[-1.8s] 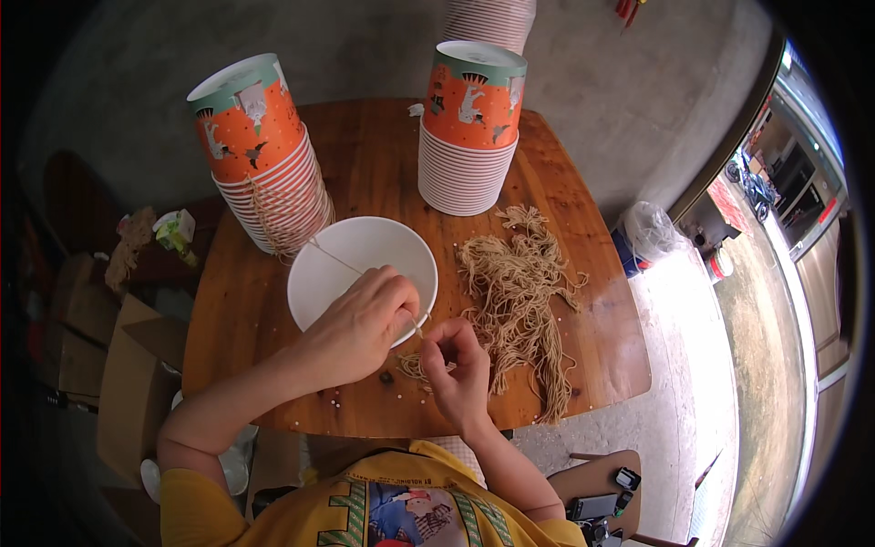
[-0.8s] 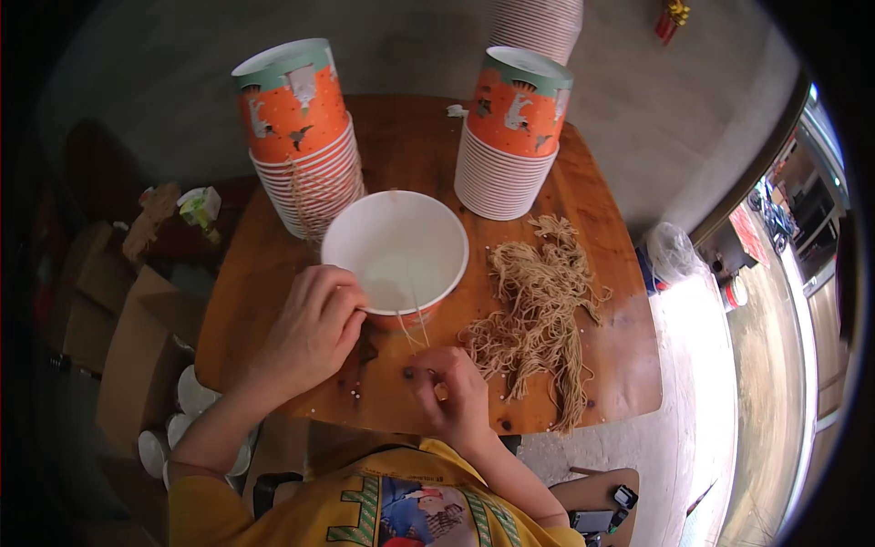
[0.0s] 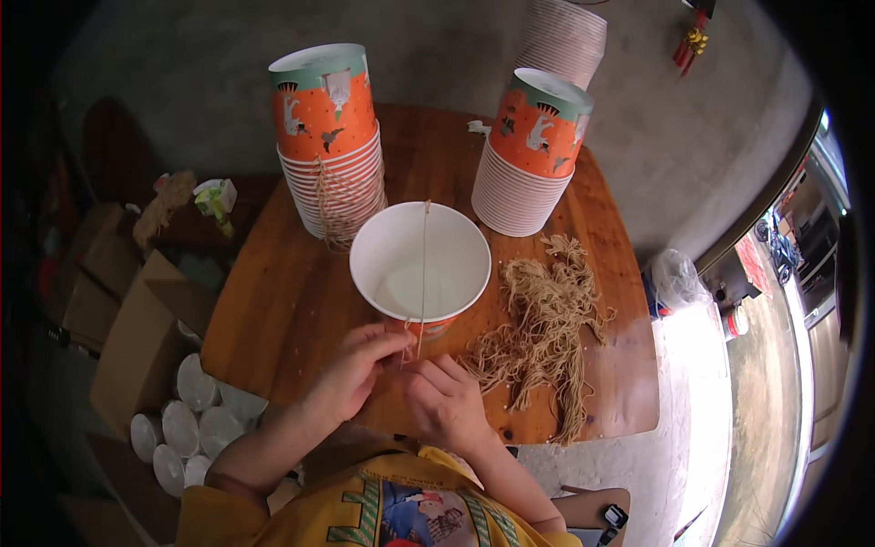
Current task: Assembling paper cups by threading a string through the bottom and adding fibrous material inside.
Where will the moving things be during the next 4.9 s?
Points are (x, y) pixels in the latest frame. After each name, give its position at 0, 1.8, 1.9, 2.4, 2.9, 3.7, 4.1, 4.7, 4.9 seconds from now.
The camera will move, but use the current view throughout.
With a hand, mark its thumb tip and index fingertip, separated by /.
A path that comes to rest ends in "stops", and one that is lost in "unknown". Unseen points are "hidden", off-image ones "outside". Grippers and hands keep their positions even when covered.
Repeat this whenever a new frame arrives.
orange and green paper bucket cup: (420, 268) (313, 22) (322, 29) (322, 69) (323, 94) stops
orange and green paper bucket cup: (540, 124) (540, 124) (540, 124) (540, 124) (540, 124) (532, 118) (548, 95) (500, 232) (440, 252)
piece of tan twine: (422, 284) (377, 82) (381, 86) (387, 126) hidden hidden hidden hidden hidden
left hand: (404, 332)/(411, 338) (294, 57)/(249, 8) (303, 49)/(264, 10) (314, 84)/(275, 55) (305, 110)/(278, 77) (266, 237)/(265, 208) (315, 292)/(315, 265) (451, 312)/(462, 277) (412, 314)/(438, 287)
right hand: (411, 396)/(397, 380) (394, 24)/(397, 20) (379, 37)/(390, 31) (378, 73)/(387, 70) (367, 109)/(386, 97) (545, 99)/(556, 93) (569, 70)/(578, 63) (577, 291)/(571, 289) (584, 322)/(580, 319)

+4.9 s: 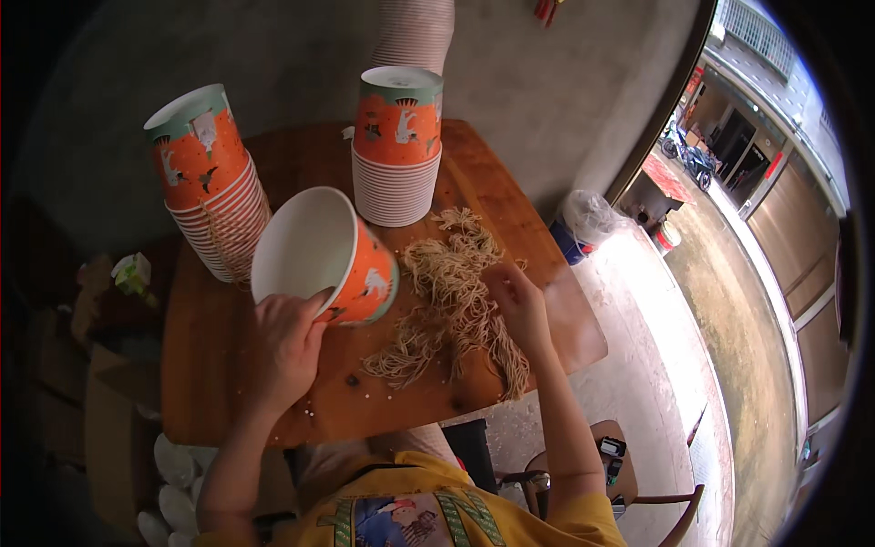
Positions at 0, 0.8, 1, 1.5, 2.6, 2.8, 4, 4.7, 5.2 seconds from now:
piece of tan twine: hidden hidden (466, 248) (420, 320) (361, 358) (363, 360) (364, 338) (355, 321) (356, 316)
left hand: (319, 323)/(330, 290) (411, 291)/(416, 254) (457, 269)/(462, 256) (357, 363)/(360, 372) (345, 349)/(348, 360) (357, 359)/(360, 386) (335, 334)/(336, 312) (338, 329)/(353, 302) (339, 306)/(348, 304)
right hand: (488, 280)/(484, 278) (468, 280)/(467, 278) (478, 229)/(481, 229) (500, 275)/(500, 274) (371, 368)/(378, 368) (371, 370)/(376, 369) (368, 338)/(372, 339) (359, 326)/(368, 322) (356, 323)/(363, 317)

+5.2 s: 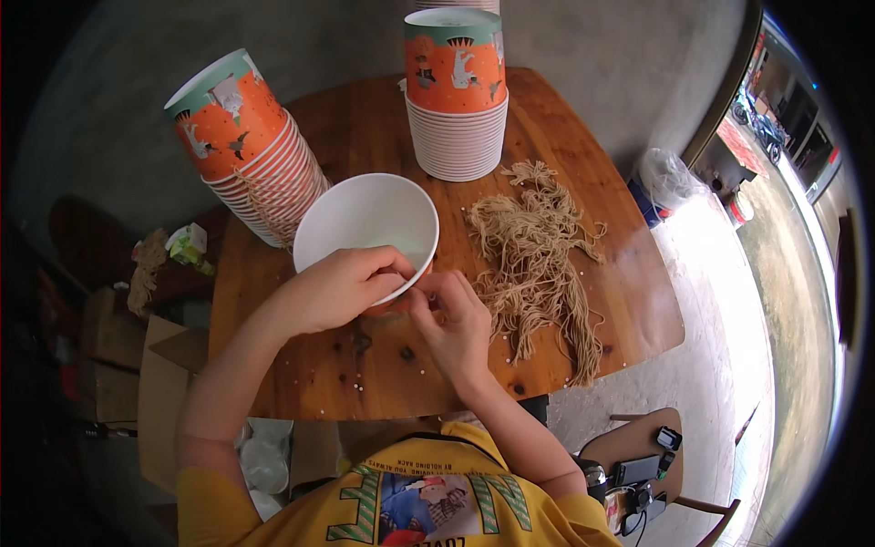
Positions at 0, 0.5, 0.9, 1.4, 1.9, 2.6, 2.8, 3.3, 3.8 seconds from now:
piece of tan twine: (414, 286) (418, 261) (426, 253) (431, 261) (444, 254) (452, 270) (445, 271) (431, 274) (449, 280)
left hand: (394, 275)/(405, 272) (402, 260)/(400, 255) (418, 279)/(425, 249) (427, 269)/(434, 268) (441, 278)/(442, 280) (441, 271)/(443, 276) (433, 270)/(442, 273) (421, 273)/(434, 264) (427, 276)/(438, 260)
right hand: (414, 294)/(422, 287) (422, 270)/(427, 270) (422, 262)/(419, 267) (436, 254)/(430, 244) (447, 232)/(445, 221) (444, 298)/(453, 288) (429, 300)/(437, 291) (434, 302)/(429, 284) (441, 287)/(450, 276)

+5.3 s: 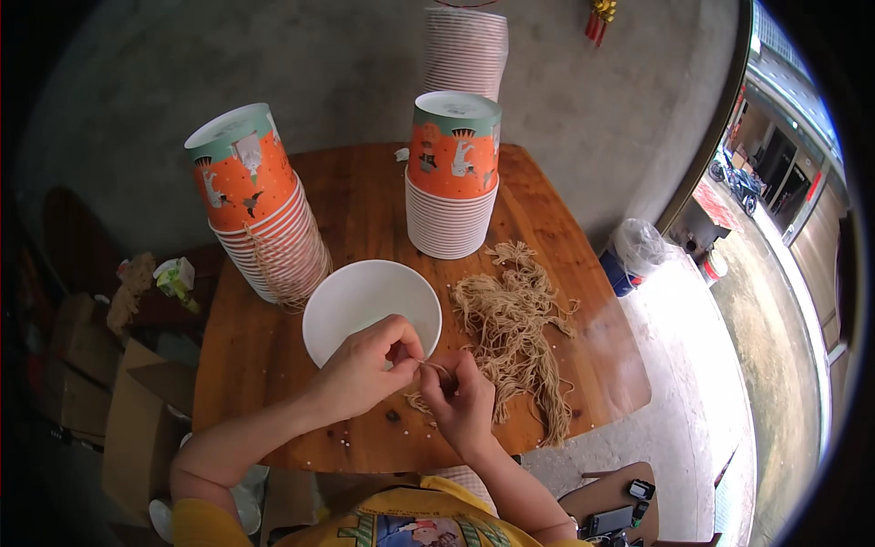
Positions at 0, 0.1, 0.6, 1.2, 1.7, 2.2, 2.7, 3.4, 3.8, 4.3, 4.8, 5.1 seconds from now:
piece of tan twine: (429, 365) (428, 370) (419, 365) (428, 357) (430, 363) (430, 361) (430, 361) (427, 367) (417, 366) (411, 365) (400, 395) (375, 424)
left hand: (411, 364)/(410, 354) (410, 365)/(409, 355) (410, 367)/(410, 348) (415, 364)/(422, 325) (417, 366)/(425, 327) (416, 365)/(426, 327) (417, 365)/(426, 325) (416, 363)/(427, 348) (408, 354)/(411, 349) (401, 343)/(401, 346) (361, 373)/(363, 359) (341, 378)/(342, 373)
right hand: (422, 374)/(435, 368) (419, 376)/(432, 370) (421, 377)/(436, 373) (436, 357)/(434, 365) (434, 367)/(446, 360) (436, 369)/(442, 358) (436, 369)/(440, 358) (437, 377)/(440, 378) (424, 378)/(427, 381) (418, 382)/(416, 386) (401, 420)/(393, 414) (376, 442)/(372, 434)

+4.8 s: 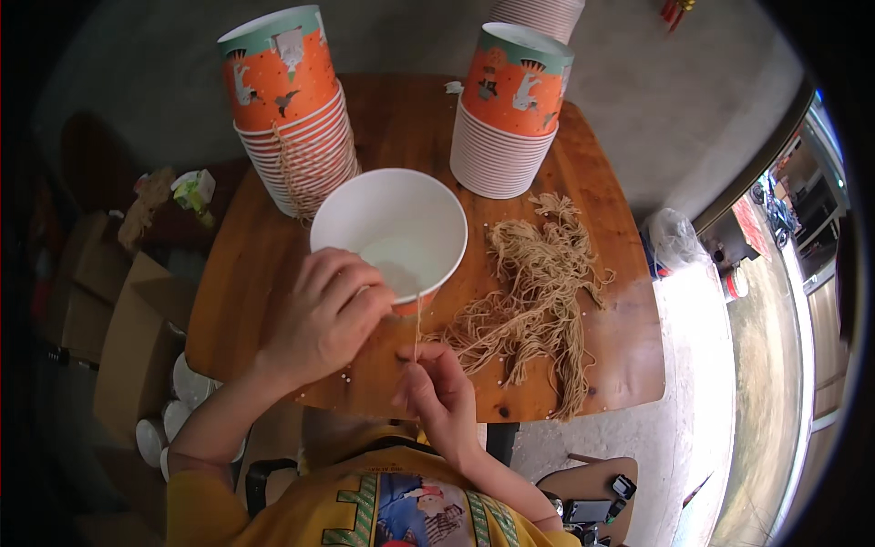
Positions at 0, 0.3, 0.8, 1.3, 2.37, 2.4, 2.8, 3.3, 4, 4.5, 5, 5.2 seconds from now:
orange and green paper bucket cup: (390, 241) (394, 235) (397, 239) (403, 224) (344, 273) stops
piece of tan twine: (417, 335) (383, 364) (377, 361) (409, 369) (389, 292) (392, 293) (419, 323) (407, 268) (400, 303) (391, 294) (391, 316) (393, 316)
left hand: (378, 303)/(384, 287) (354, 305)/(356, 300) (375, 298)/(389, 313) (374, 258)/(390, 271) (297, 250)/(293, 247) (293, 252)/(290, 243) (415, 331)/(412, 316) (418, 275)/(413, 270) (363, 342)/(368, 327) stops
right hand: (413, 364)/(405, 355) (381, 385)/(377, 375) (384, 394)/(377, 380) (377, 389)/(377, 383) (460, 320)/(450, 308) (446, 320)/(439, 309) (420, 337)/(422, 327) (431, 294)/(420, 284) (482, 314)/(481, 320) (395, 367)/(403, 363) (395, 354)/(408, 354) (399, 346)/(411, 352)

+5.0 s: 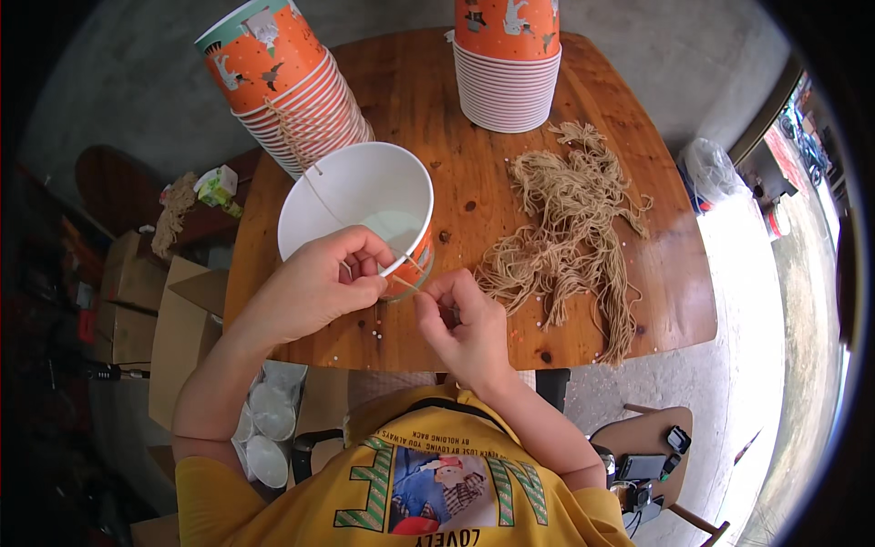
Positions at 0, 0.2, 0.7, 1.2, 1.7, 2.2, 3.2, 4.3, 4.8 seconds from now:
piece of tan twine: (412, 261) (413, 261) (415, 262) (404, 244) (416, 243) (407, 228) (426, 212) (388, 194) (383, 177)
left hand: (382, 285)/(388, 269) (383, 286)/(389, 268) (382, 287)/(392, 261) (385, 257)/(394, 262) (400, 247)/(401, 243) (409, 257)/(424, 233) (417, 236)/(419, 232) (438, 221)/(451, 225) (441, 227)/(442, 223)
right hand: (421, 301)/(434, 299) (424, 292)/(437, 297) (421, 286)/(435, 291) (405, 282)/(420, 278) (417, 257)/(423, 247) (422, 247)/(424, 239) (466, 222)/(462, 211) (461, 245)/(465, 230) (466, 230)/(467, 221)

